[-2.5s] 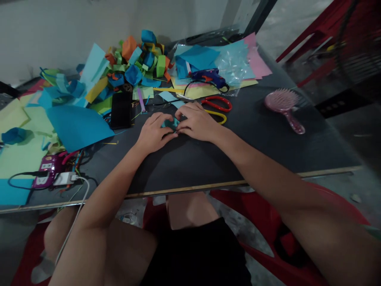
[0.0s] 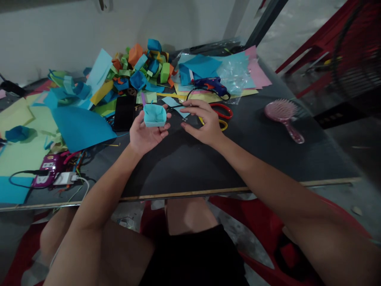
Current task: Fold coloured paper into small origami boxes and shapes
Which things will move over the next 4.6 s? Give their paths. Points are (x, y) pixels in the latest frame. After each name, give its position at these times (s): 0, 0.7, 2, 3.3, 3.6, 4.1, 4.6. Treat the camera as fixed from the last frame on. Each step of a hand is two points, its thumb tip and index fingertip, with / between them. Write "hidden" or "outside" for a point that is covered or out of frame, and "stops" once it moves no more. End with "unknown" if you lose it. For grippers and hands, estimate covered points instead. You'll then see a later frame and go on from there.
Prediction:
light blue origami box: (155, 116) (165, 129) (176, 136) (163, 129) (162, 122) (164, 119) (168, 130)
left hand: (145, 110)/(169, 107) (161, 121)/(179, 125) (178, 134)/(181, 133) (160, 128)/(166, 119) (157, 122)/(156, 117) (166, 128)/(163, 122) (171, 136)/(168, 135)
right hand: (182, 123)/(177, 111) (190, 117)/(177, 114) (176, 126)/(177, 128) (178, 126)/(173, 127) (178, 127)/(174, 129) (171, 108)/(167, 110) (142, 85)/(144, 89)

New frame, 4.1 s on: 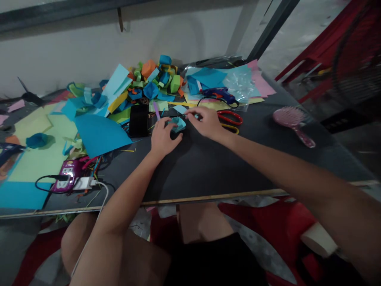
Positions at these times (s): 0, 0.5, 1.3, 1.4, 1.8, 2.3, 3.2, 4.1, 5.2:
light blue origami box: (178, 125) (182, 134) (171, 134) (175, 130) (179, 124) (178, 130) (176, 128) (174, 130) (170, 128)
dark blue origami box: (151, 91) (152, 93) (167, 121) (160, 117) (158, 119) (168, 127) (169, 128) (166, 132) (163, 129)
left hand: (180, 133)/(177, 127) (185, 141)/(182, 139) (179, 127)/(157, 103) (169, 120)/(151, 102) (146, 110)/(157, 106) (162, 116)/(169, 113) (165, 115)/(177, 117) (162, 114)/(178, 117) (158, 114)/(175, 117)
right hand: (185, 114)/(181, 116) (155, 94)/(156, 98) (174, 134)/(172, 122) (169, 140)/(173, 115) (178, 133)/(183, 105) (176, 138)/(176, 108) (172, 141)/(170, 115) (166, 147)/(178, 107) (173, 133)/(171, 118)

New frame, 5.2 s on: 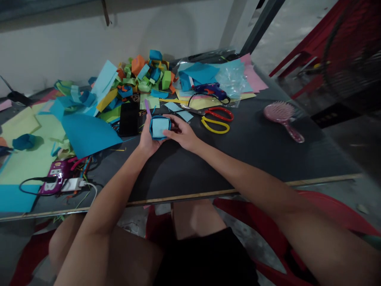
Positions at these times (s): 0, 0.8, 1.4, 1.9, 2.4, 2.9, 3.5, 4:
light blue origami box: (160, 127) (162, 130) (163, 130) (156, 122) (156, 122) (154, 121) (156, 123) (155, 124)
left hand: (147, 113)/(165, 116) (153, 115)/(167, 116) (153, 115)/(164, 118) (140, 113)/(158, 112) stops
right hand: (162, 133)/(161, 117) (164, 132)/(162, 121) (162, 135)/(162, 122) (161, 140)/(155, 121) (160, 147)/(151, 122) (158, 149)/(151, 123) (158, 146)/(154, 124) (160, 144)/(154, 127)

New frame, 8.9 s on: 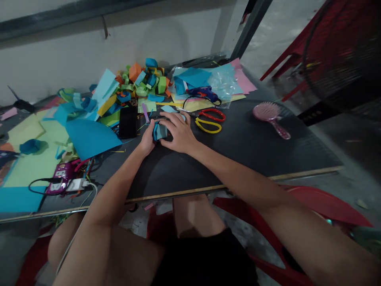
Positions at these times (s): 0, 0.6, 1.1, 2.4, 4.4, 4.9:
dark blue origami box: (156, 133) (156, 132) (156, 132) (143, 123) (144, 119) (144, 119)
left hand: (153, 118)/(163, 120) (153, 117)/(162, 120) (153, 117)/(162, 120) (139, 120)/(148, 115) (134, 118)/(141, 116) (138, 118)/(139, 114)
right hand: (161, 139)/(158, 125) (162, 138)/(159, 125) (165, 138)/(161, 125) (170, 127)/(169, 126) unknown

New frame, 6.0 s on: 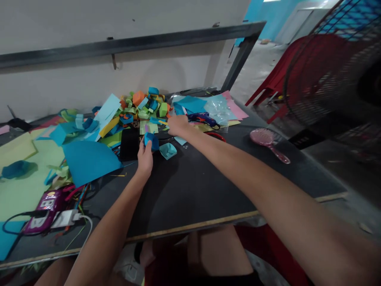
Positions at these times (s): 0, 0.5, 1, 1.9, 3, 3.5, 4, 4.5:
light blue paper strip: (179, 139) (174, 119) (172, 137) (177, 141) (175, 139) (175, 138) (175, 138) (172, 136)
large blue paper sheet: (89, 160) (89, 160) (89, 160) (108, 124) (142, 130) stops
lime green paper piece: (113, 139) (113, 139) (113, 139) (113, 139) (113, 139) (116, 136) (138, 143) (175, 145)
left hand: (149, 140)/(147, 136) (148, 141)/(145, 136) (149, 145)/(143, 136) (151, 146)/(146, 136) (117, 145)/(106, 144) (113, 141)/(115, 140) (121, 137)/(126, 135) (157, 145)/(155, 151)
right hand: (170, 131)/(171, 127) (180, 116)/(181, 116) (179, 133)/(183, 120) (129, 122)/(129, 127) (184, 150)/(181, 140) (187, 145)/(184, 137) (183, 148)/(183, 136) (185, 144)/(179, 141)

